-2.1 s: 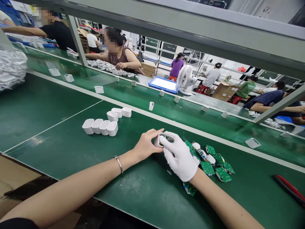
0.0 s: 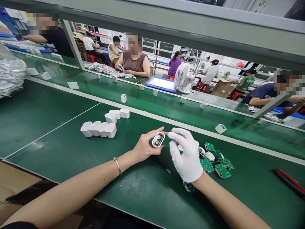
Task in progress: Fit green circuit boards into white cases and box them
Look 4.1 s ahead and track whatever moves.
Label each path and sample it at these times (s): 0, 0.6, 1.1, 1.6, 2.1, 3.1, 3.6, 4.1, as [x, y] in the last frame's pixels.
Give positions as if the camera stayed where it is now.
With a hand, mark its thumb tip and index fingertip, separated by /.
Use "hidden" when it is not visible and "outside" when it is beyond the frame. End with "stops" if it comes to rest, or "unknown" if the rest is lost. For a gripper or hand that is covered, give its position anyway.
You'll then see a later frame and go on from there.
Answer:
white plastic case: [158, 139] [152, 134] [157, 140] [162, 143] [184, 120] [139, 106] [182, 108] [161, 70]
black tweezers: [163, 165] [178, 129] [179, 131] [183, 130] [179, 130] [143, 159] stops
green circuit board: [158, 140] [153, 134] [158, 140] [159, 143] [159, 144] hidden hidden hidden
left hand: [161, 146]/[165, 128] [159, 139]/[160, 123] [160, 148]/[165, 128] [161, 150]/[169, 131] [161, 150]/[161, 123] [158, 133]/[156, 120] [118, 112]/[118, 106] unknown
right hand: [174, 141]/[168, 135] [177, 126]/[178, 131] [174, 128]/[174, 130] [181, 126]/[182, 128] [174, 129]/[173, 131] [155, 140]/[155, 128] [185, 115]/[187, 119] unknown

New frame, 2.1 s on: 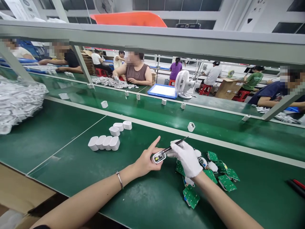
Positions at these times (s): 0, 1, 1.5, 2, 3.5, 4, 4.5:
white plastic case: [159, 156] [138, 141] [181, 121] [130, 99] stops
black tweezers: [175, 144] [144, 171] stops
white plastic case: [127, 125] [127, 125] [127, 125] hidden [160, 140] [159, 142] [163, 141]
green circuit board: hidden hidden hidden hidden [171, 138] [165, 145] [164, 146]
left hand: [161, 162]/[160, 136] [157, 146]/[155, 133] [120, 127]/[120, 120] unknown
right hand: [171, 143]/[172, 143] [156, 153]/[155, 139] [186, 124]/[188, 127] unknown

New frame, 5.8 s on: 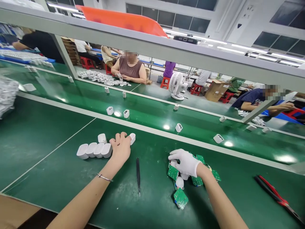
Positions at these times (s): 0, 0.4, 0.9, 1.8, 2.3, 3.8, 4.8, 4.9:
white plastic case: [132, 138] [137, 139] [139, 139] [146, 151] [144, 152] [186, 135] stops
white plastic case: [102, 138] [102, 138] [102, 138] [102, 138] [102, 138] hidden [142, 144] [144, 145]
green circuit board: [173, 163] [173, 163] [165, 165] [151, 152] [148, 152] hidden hidden hidden
left hand: [124, 142]/[129, 141] [132, 141]/[139, 139] [142, 143]/[137, 132] [151, 154]/[155, 142] [153, 155]/[155, 143] [114, 136]/[106, 129] [145, 145]/[143, 142] [147, 147]/[146, 142]
right hand: [174, 161]/[169, 159] [173, 161]/[169, 157] [166, 160]/[166, 161] [161, 151]/[161, 146] [159, 157]/[157, 144] [185, 131]/[185, 137] [177, 156]/[175, 153] [180, 153]/[177, 150]

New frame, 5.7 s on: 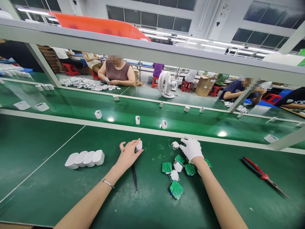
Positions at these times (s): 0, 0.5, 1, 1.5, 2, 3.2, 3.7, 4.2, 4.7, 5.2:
white plastic case: [139, 146] [146, 150] [152, 155] [154, 158] [159, 156] [176, 124] [169, 125] stops
white plastic case: [99, 157] [99, 157] [99, 157] [99, 157] [99, 157] [99, 157] [99, 157] [99, 157] [97, 157] [141, 145]
green circuit board: [175, 146] [171, 148] [157, 157] [155, 159] hidden hidden hidden hidden hidden hidden
green circuit board: hidden hidden [187, 147] [187, 147] [187, 147] [187, 147] [186, 148] [178, 142] [175, 144] [164, 139]
left hand: [141, 148]/[141, 140] [147, 155]/[147, 142] [149, 160]/[156, 148] [148, 161]/[157, 151] [154, 163]/[156, 150] unknown
right hand: [182, 145]/[179, 141] [171, 151]/[171, 145] [160, 160]/[158, 153] [157, 164]/[152, 154] [156, 169]/[155, 151] [174, 128]/[174, 128] [190, 151]/[181, 148] [182, 141]/[179, 139] [178, 149]/[175, 141] [166, 142]/[165, 138]

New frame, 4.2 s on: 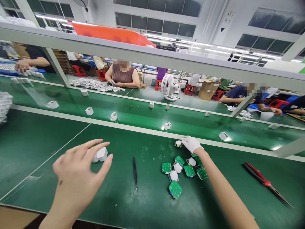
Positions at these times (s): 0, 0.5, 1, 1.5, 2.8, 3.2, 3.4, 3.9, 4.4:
white plastic case: [102, 154] [101, 153] [143, 144] [142, 152] [143, 155] [144, 156] [145, 157] [148, 159] [148, 159]
green circuit board: [179, 144] [176, 145] [165, 139] [150, 151] hidden hidden hidden hidden hidden
left hand: [106, 155]/[103, 148] [98, 157]/[99, 157] [144, 150]/[142, 141] [145, 154]/[143, 140] [147, 154]/[148, 147] [148, 156]/[150, 148] [148, 156]/[150, 150] [146, 156]/[151, 150] [147, 158]/[151, 152]
right hand: [183, 142]/[180, 141] [178, 151]/[176, 143] [167, 143]/[166, 139] [152, 155]/[153, 147] unknown

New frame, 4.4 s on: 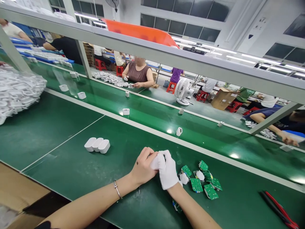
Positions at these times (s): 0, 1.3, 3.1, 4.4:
white plastic case: [126, 112] hidden [153, 149] [164, 144]
white plastic case: [156, 162] [187, 162] [177, 182] [166, 128]
white plastic case: [104, 146] [104, 146] [104, 146] [142, 142]
right hand: [160, 154]/[158, 156] [189, 158]/[180, 154] [166, 189]/[170, 166] [164, 140]/[163, 141]

